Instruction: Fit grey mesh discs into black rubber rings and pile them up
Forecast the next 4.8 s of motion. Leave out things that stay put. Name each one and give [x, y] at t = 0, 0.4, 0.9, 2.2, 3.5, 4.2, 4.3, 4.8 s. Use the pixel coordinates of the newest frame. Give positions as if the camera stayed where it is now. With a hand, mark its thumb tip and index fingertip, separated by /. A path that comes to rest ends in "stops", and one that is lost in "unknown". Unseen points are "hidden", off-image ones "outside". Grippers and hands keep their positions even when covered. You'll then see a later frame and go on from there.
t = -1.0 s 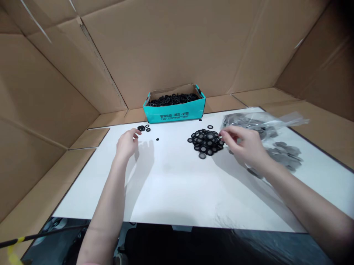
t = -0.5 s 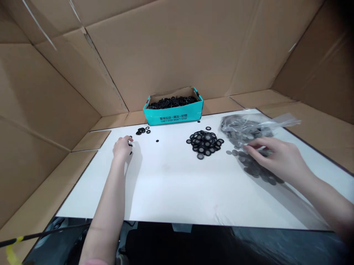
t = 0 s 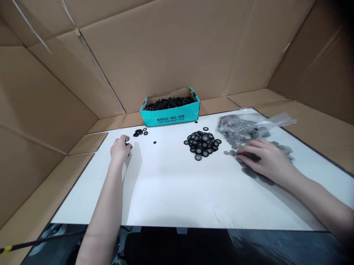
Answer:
black rubber ring: [128, 144] [130, 142] [134, 139] [179, 158] [186, 171] [181, 165] stops
grey mesh disc: [238, 154] [235, 152] [236, 148] [183, 158] [186, 164] [183, 158] stops
left hand: [129, 145]/[129, 140] [133, 143]/[134, 138] [139, 139]/[139, 135] [185, 165]/[184, 153] [188, 165]/[188, 159] [186, 159]/[182, 154] stops
right hand: [238, 153]/[238, 155] [235, 152]/[235, 151] [239, 147]/[240, 151] [181, 158]/[188, 162] [186, 166]/[189, 173] [182, 162]/[185, 166] stops

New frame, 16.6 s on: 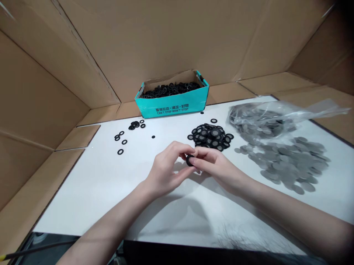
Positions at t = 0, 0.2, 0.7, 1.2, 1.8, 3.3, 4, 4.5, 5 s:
left hand: [197, 165]/[196, 155] [196, 164]/[195, 155] [195, 164]/[193, 154] [193, 165]/[197, 155] [185, 161]/[197, 152] [193, 167]/[195, 155] [185, 159]/[184, 154] [190, 163]/[194, 154] [187, 159]/[189, 151]

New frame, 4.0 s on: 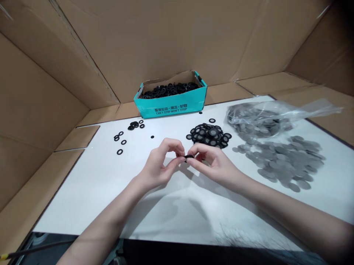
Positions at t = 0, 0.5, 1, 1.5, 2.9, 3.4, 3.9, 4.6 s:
left hand: [183, 158]/[182, 153] [187, 162]/[191, 153] [184, 158]/[186, 150] [184, 157]/[184, 153] [186, 155]/[175, 149] [186, 159]/[179, 154] [188, 158]/[183, 144] [194, 163]/[188, 155]
right hand: [187, 159]/[189, 162] [183, 159]/[187, 162] [188, 157]/[188, 159] [188, 159]/[189, 162] [190, 153]/[189, 154] [191, 153]/[190, 153] [187, 152]/[190, 159] [186, 156]/[187, 160]

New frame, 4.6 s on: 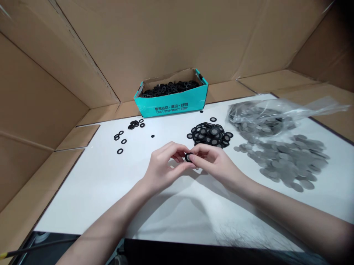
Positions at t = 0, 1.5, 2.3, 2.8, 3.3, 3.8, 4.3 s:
black rubber ring: [189, 157] [189, 157] [214, 123] [211, 126] stops
grey mesh disc: [189, 157] [189, 157] [214, 123] [211, 126] stops
black rubber ring: [124, 141] [124, 141] [124, 141] [124, 141] [127, 141] [130, 141] [131, 141]
left hand: [195, 163]/[190, 155] [186, 161]/[197, 150] [151, 137]/[155, 135] [149, 138]/[152, 136] [133, 140]/[136, 135] [128, 142]/[134, 135] [131, 142]/[136, 135]
right hand: [187, 156]/[188, 160] [187, 157]/[190, 159] [214, 124]/[214, 122] [211, 128]/[206, 125] [211, 130]/[206, 127] [268, 137]/[264, 138] unknown

